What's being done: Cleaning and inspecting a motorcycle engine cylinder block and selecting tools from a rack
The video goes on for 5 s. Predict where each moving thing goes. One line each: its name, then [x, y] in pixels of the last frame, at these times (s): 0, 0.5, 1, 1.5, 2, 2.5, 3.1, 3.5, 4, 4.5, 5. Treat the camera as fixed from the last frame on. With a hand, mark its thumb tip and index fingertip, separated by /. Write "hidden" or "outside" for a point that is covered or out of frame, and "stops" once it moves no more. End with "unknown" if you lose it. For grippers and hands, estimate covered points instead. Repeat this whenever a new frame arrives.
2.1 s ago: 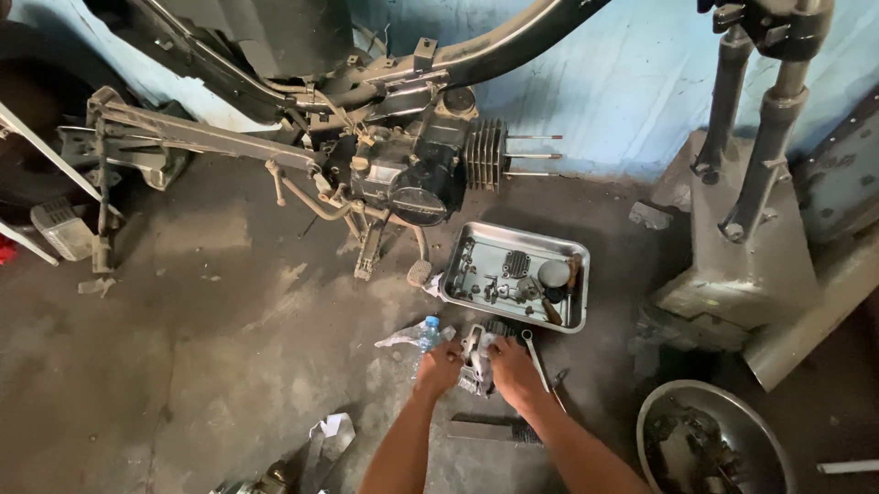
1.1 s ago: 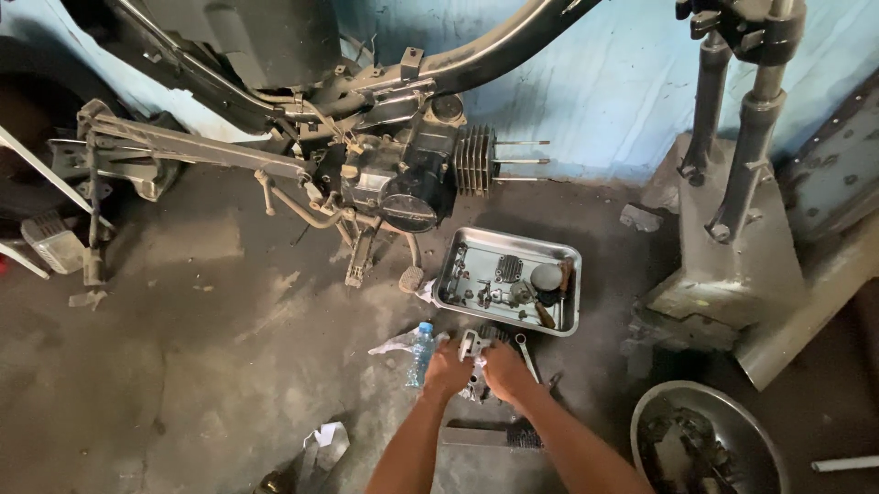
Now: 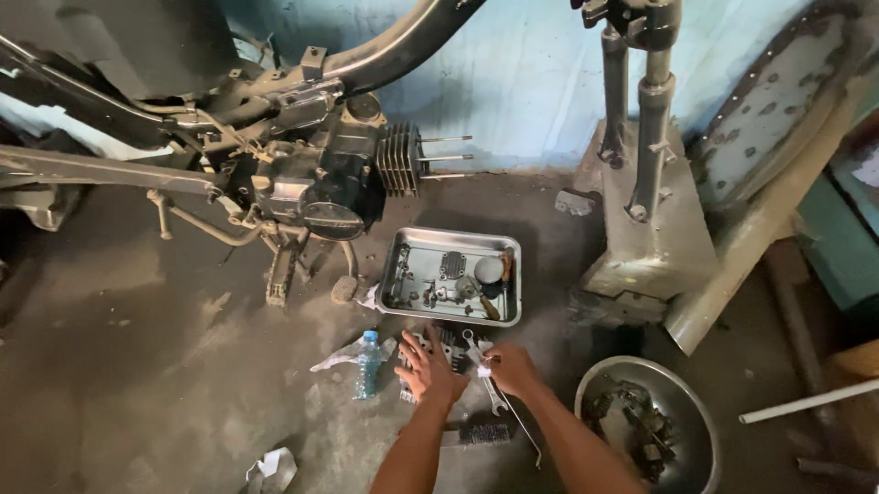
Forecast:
finned metal cylinder head: [434, 362] [428, 355] [430, 364] [439, 364] [449, 351] [456, 348] [468, 352] [500, 359] stops
small white rag: [479, 358] [485, 359] [481, 372] [481, 377] [480, 364] [482, 346] [486, 337] [504, 304] [485, 296] [475, 284] [507, 224]
left hand: [468, 376]/[425, 326] [464, 370]/[417, 320] [447, 347]/[391, 329] [448, 343]/[411, 336] [436, 333]/[423, 336] [442, 337]/[421, 341] [449, 314]/[445, 308] [489, 304]/[488, 295] [481, 294]/[485, 287] [477, 276]/[468, 273] [496, 236]/[486, 232]
right hand: [488, 363]/[485, 358] [495, 362]/[491, 355] [493, 367]/[489, 363] [491, 371]/[494, 374] [490, 345]/[491, 343] [500, 313]/[495, 324] [500, 304]/[503, 315] [498, 292]/[508, 288] [491, 304]/[492, 286] [479, 290]/[477, 271] [509, 228]/[514, 221]

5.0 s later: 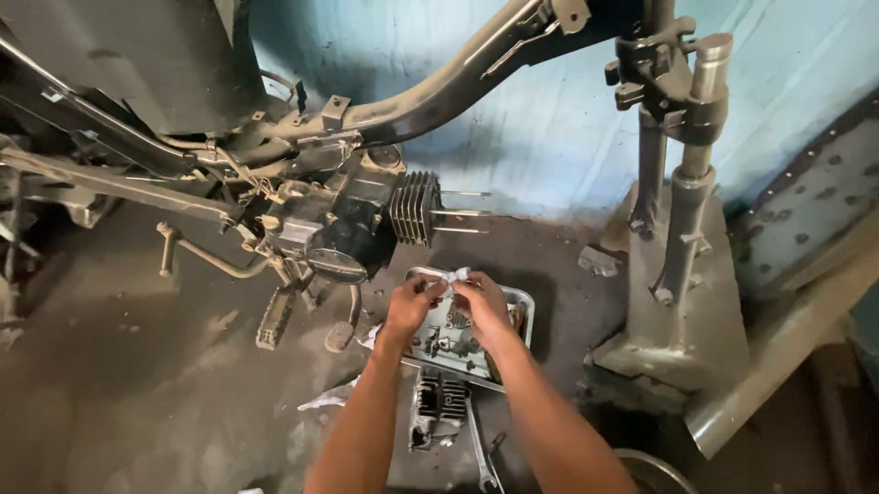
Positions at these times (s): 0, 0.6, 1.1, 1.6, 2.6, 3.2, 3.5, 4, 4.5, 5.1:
small white rag: [455, 279] [431, 268] [436, 249] [448, 253] [440, 235] [444, 262] [444, 240] [436, 250] [443, 242] [435, 227]
left hand: [444, 287]/[439, 282] [424, 267]/[415, 266] [390, 264]/[390, 256] [395, 251]/[392, 220] [421, 269]/[410, 217] stops
right hand: [452, 283]/[459, 278] [438, 273]/[444, 263] [438, 249]/[445, 243] [452, 252]/[459, 243] [435, 242]/[433, 231] [446, 265]/[446, 261] [443, 247]/[442, 239] [435, 257]/[440, 245] [438, 256]/[439, 246] [432, 244]/[430, 230]

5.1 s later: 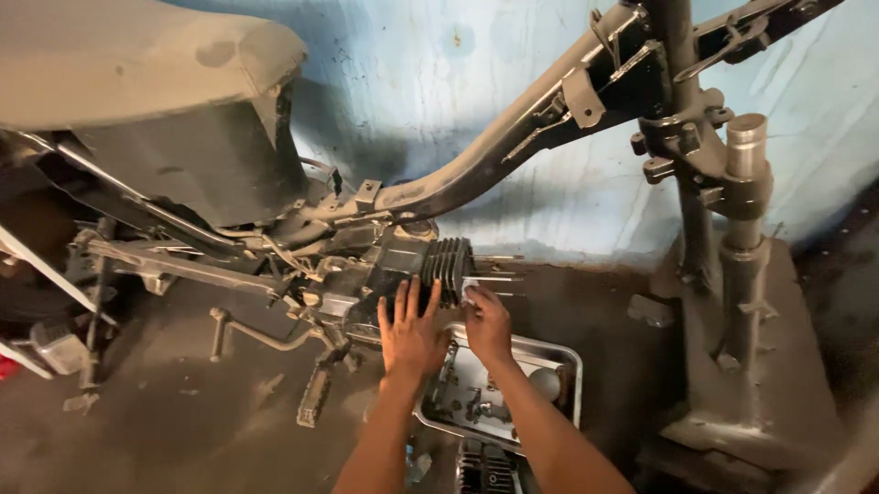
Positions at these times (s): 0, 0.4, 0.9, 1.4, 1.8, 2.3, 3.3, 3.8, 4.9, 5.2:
small white rag: [468, 290] [465, 297] [466, 272] [464, 280] [466, 262] [465, 252] [464, 259] [462, 298] [455, 290] [457, 288]
right hand: [466, 307]/[464, 293] [464, 307]/[462, 296] [464, 285]/[460, 268] [467, 291]/[458, 282] [466, 270]/[462, 261] [469, 262]/[464, 254] [463, 269]/[467, 258] [466, 304]/[475, 292] [455, 316]/[460, 280] [454, 313]/[461, 277]

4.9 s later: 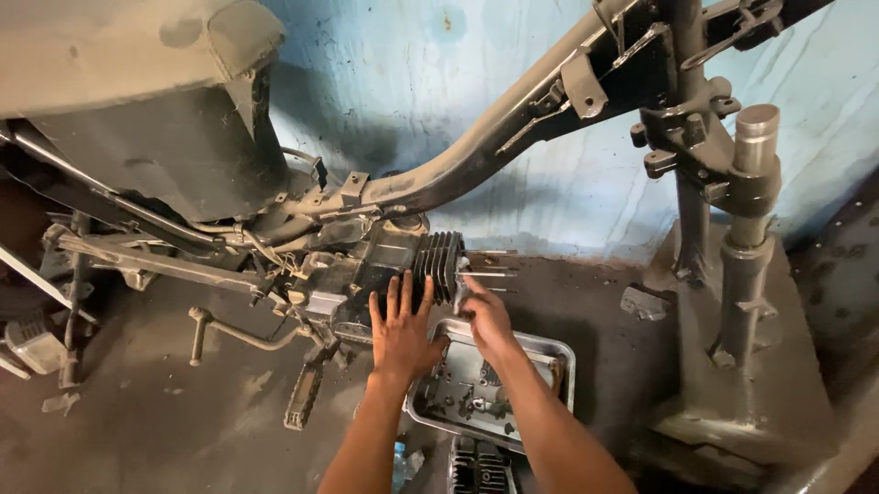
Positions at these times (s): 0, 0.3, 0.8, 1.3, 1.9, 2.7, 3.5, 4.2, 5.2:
small white rag: [461, 284] [463, 282] [459, 285] [463, 278] [463, 288] [467, 289] [473, 281] [468, 294] [477, 293]
right hand: [462, 311]/[466, 274] [461, 308]/[467, 270] [471, 303]/[463, 278] [453, 304]/[447, 283] [462, 300]/[460, 292] [466, 300]/[466, 295] [475, 293]/[475, 296] [461, 296]/[463, 294] [475, 301]/[478, 296]

